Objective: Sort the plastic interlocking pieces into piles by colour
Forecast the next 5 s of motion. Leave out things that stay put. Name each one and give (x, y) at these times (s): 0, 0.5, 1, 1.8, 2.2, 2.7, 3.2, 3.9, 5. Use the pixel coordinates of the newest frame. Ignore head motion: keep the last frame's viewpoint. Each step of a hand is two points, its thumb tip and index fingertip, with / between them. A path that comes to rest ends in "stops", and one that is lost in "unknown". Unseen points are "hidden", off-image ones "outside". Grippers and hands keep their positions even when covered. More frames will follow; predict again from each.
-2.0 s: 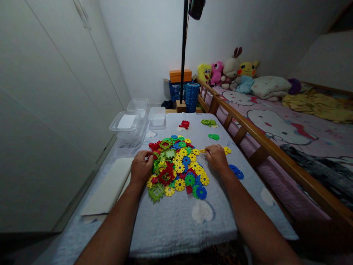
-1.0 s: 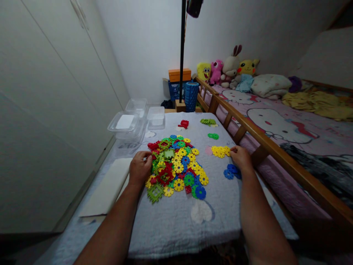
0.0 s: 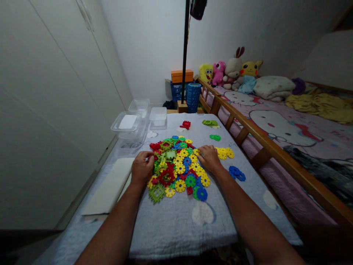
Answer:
yellow flower disc: (196, 152) (200, 151) (224, 151) hidden hidden hidden hidden hidden hidden
yellow flower disc: (194, 158) (194, 158) (194, 158) (193, 157) (193, 157) (215, 148) (221, 149) hidden hidden
heap of mixed plastic pieces: (177, 167) (177, 167) (177, 167) (177, 167) (177, 167) (177, 167) (177, 167) (176, 167) (171, 164)
left hand: (152, 156)/(154, 156) (152, 157)/(154, 156) (152, 157)/(154, 156) (153, 157)/(155, 156) (153, 157)/(155, 156) (153, 157)/(155, 156) (153, 157)/(155, 156) (160, 159)/(158, 153) (156, 153)/(156, 150)
right hand: (198, 155)/(196, 152) (201, 155)/(199, 147) (224, 154)/(224, 148) (196, 158)/(192, 155) (195, 160)/(193, 155) (218, 148)/(216, 145) (222, 149)/(220, 148) (186, 161)/(186, 151) (179, 176)/(180, 158)

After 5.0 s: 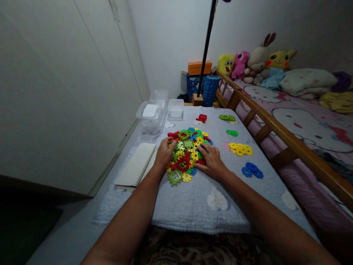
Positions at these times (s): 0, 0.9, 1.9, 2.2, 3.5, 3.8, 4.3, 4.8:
olive green square piece: hidden hidden (185, 133) (205, 121) (221, 117) (224, 116) stops
green flower disc: hidden hidden hidden hidden hidden (199, 132) (200, 132) (227, 130)
left hand: (175, 142)/(174, 139) (166, 135)/(168, 138) (174, 140)/(174, 137) (175, 140)/(174, 138) stops
right hand: (195, 165)/(196, 149) (175, 171)/(170, 165) (186, 135)/(186, 135) (206, 125)/(205, 125) unknown

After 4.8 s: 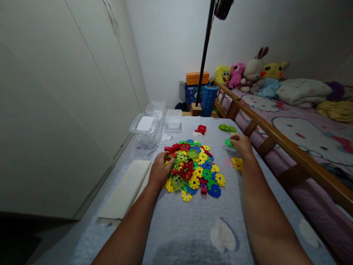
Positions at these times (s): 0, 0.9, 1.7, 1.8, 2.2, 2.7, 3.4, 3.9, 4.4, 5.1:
yellow flower disc: (206, 148) (206, 148) (206, 147) (208, 146) (215, 144) (243, 155) (246, 159) (244, 159) (244, 159) hidden
red bar piece: (208, 154) (208, 154) (208, 154) (208, 154) (208, 154) (208, 154) (208, 154) (208, 154) (211, 152) (205, 131)
right hand: (230, 141)/(229, 139) (228, 140)/(225, 138) (208, 147)/(205, 148) (209, 146)/(206, 147) (219, 142)/(215, 141) (246, 153)/(242, 154) (252, 159)/(245, 157) (219, 159)/(213, 155) (215, 159)/(210, 155) (207, 137)/(207, 132)

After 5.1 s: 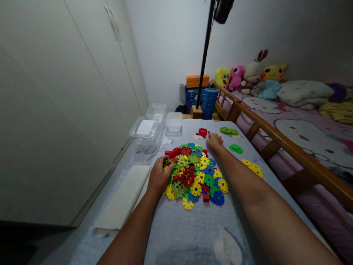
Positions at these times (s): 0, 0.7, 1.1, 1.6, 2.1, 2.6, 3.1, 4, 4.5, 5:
small red connector piece: hidden (205, 151) (205, 151) (207, 150) (206, 147) (209, 136) (205, 134) (205, 134) hidden hidden
short red bar piece: hidden hidden hidden hidden hidden hidden hidden (209, 150) (209, 135) (210, 134)
right hand: (209, 141)/(208, 135) (209, 142)/(207, 138) (208, 156)/(204, 153) (207, 155)/(205, 151) (207, 151)/(202, 147) (210, 138)/(208, 134) (209, 141)/(206, 137) (209, 151)/(210, 149) (212, 138)/(211, 137) (209, 138)/(207, 133)

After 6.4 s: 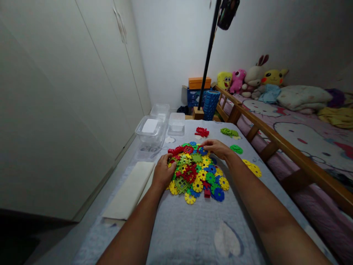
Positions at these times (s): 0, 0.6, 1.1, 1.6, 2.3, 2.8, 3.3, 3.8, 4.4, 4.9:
red open frame piece: (201, 146) (208, 138) (213, 136) (210, 135) (209, 134) (209, 134) (209, 134) (209, 134) (209, 134) hidden
red square lattice piece: (188, 150) (188, 150) (188, 150) (188, 150) (190, 145) (211, 131) (209, 131) (206, 131) (206, 132) hidden
long red bar piece: (178, 151) (178, 151) (178, 151) (178, 151) (178, 151) (178, 151) (178, 151) (178, 151) (177, 150) (202, 134)
right hand: (202, 149)/(202, 147) (210, 139)/(212, 138) (209, 130)/(212, 132) (211, 138)/(211, 135) (193, 144)/(195, 142) (210, 132)/(212, 129) unknown

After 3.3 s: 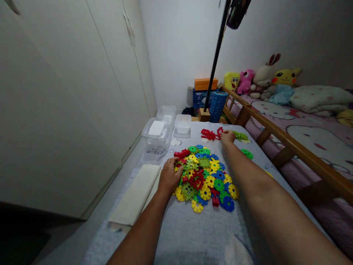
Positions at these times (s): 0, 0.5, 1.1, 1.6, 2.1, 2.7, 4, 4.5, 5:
long red bar piece: (184, 154) (184, 154) (184, 154) (210, 137) (211, 136) (208, 136) hidden hidden hidden
small red block piece: hidden hidden hidden (183, 152) (183, 152) (183, 152) (205, 137) (217, 137) (214, 136)

